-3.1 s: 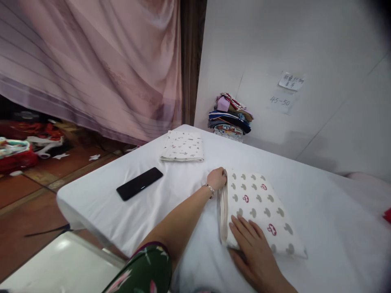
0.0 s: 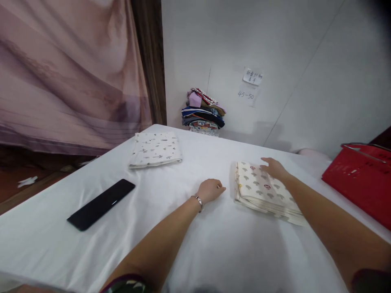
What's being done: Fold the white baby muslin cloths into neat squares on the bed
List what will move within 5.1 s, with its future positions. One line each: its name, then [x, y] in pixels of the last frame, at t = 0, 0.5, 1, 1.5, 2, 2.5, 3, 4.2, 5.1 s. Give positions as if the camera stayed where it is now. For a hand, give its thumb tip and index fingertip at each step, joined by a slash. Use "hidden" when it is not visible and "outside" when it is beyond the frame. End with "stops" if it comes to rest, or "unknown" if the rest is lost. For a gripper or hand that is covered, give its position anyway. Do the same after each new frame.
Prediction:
white muslin cloth with mushroom print: [264, 190] [267, 187] [270, 191] [268, 189] [268, 188] [270, 189] [270, 190] [271, 186] [267, 185]
left hand: [226, 188]/[223, 191] [232, 193]/[232, 193] [237, 199]/[237, 198] [235, 198]/[241, 196] [237, 198]/[240, 198] [240, 197]/[237, 192] [236, 199]/[237, 199] [243, 190]/[239, 194] [244, 186]/[238, 176]
right hand: [262, 165]/[261, 159] [246, 199]/[244, 185] [249, 198]/[245, 191] [250, 197]/[248, 190] [250, 196]/[247, 190] [246, 201]/[245, 193] [247, 200]/[245, 192] [253, 194]/[248, 187] [306, 214]/[311, 203]

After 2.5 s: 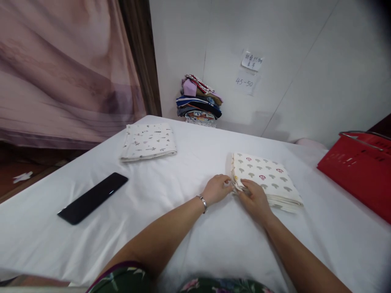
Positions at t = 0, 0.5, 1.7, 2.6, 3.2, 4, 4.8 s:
left hand: [234, 187]/[232, 183] [230, 190]/[232, 190] [237, 180]/[234, 185] [239, 177]/[233, 168] [238, 179]/[232, 166] [251, 175]/[250, 163] [259, 189]/[259, 186]
right hand: [240, 191]/[239, 184] [241, 190]/[239, 182] [247, 184]/[243, 178] [298, 202]/[304, 192] [296, 199]/[299, 189] [292, 203]/[289, 195] [290, 199]/[283, 195]

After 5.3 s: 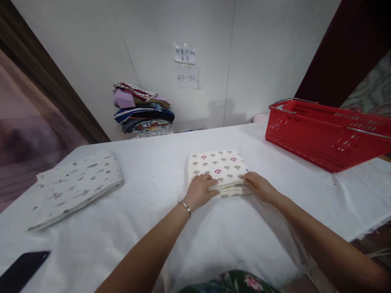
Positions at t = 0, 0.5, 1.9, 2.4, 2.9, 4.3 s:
left hand: [218, 191]/[218, 183] [208, 190]/[215, 188] [210, 178]/[205, 167] [211, 170]/[205, 163] unknown
right hand: [245, 181]/[244, 185] [246, 188]/[241, 187] [220, 166]/[220, 156] [222, 162]/[227, 153] [216, 155]/[220, 146] [233, 166]/[239, 158]

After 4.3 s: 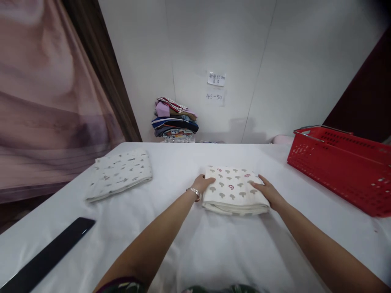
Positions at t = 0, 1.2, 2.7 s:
white muslin cloth with mushroom print: [234, 189] [206, 196] [206, 196]
left hand: [215, 179]/[209, 178] [183, 207]/[176, 191] [198, 199]/[201, 197]
right hand: [251, 182]/[257, 175] [236, 204]/[238, 185] [205, 197]/[200, 184]

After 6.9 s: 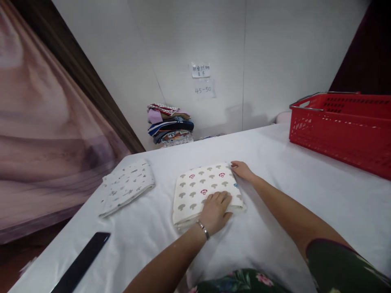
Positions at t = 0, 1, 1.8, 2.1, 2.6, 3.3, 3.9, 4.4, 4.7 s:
left hand: [231, 213]/[234, 198] [230, 212]/[234, 202] [234, 200]/[231, 200] [237, 204]/[235, 203] [239, 208]/[237, 206] [226, 216]/[228, 207] [180, 214]/[179, 211] [181, 216]/[172, 205] [197, 221]/[199, 211]
right hand: [232, 168]/[229, 163] [229, 165]/[223, 164] [241, 204]/[237, 194] [242, 206]/[239, 190] [245, 209]/[237, 198] [239, 202]/[238, 204] [238, 201]/[239, 205] [240, 206]/[242, 191] [233, 212]/[228, 205]

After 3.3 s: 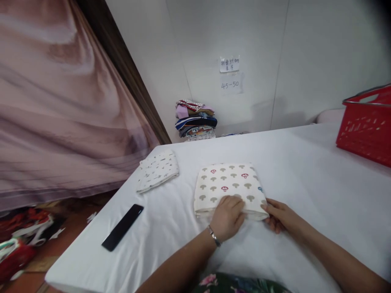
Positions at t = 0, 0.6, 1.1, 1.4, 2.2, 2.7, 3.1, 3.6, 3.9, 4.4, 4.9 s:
left hand: [245, 214]/[248, 207] [199, 203]/[198, 200] [200, 205]/[192, 194] [215, 213]/[217, 204] [220, 213]/[220, 205] [217, 210]/[216, 209] [218, 213]/[216, 213] [213, 209]/[216, 207] [219, 206]/[217, 194] stops
right hand: [260, 204]/[259, 206] [259, 203]/[260, 207] [261, 208]/[265, 194] [254, 213]/[248, 204] [244, 209]/[241, 208] [245, 211]/[243, 211] [244, 214]/[239, 211] [234, 230]/[222, 215] [234, 232]/[221, 215] [216, 183]/[215, 173] [206, 180]/[208, 169]

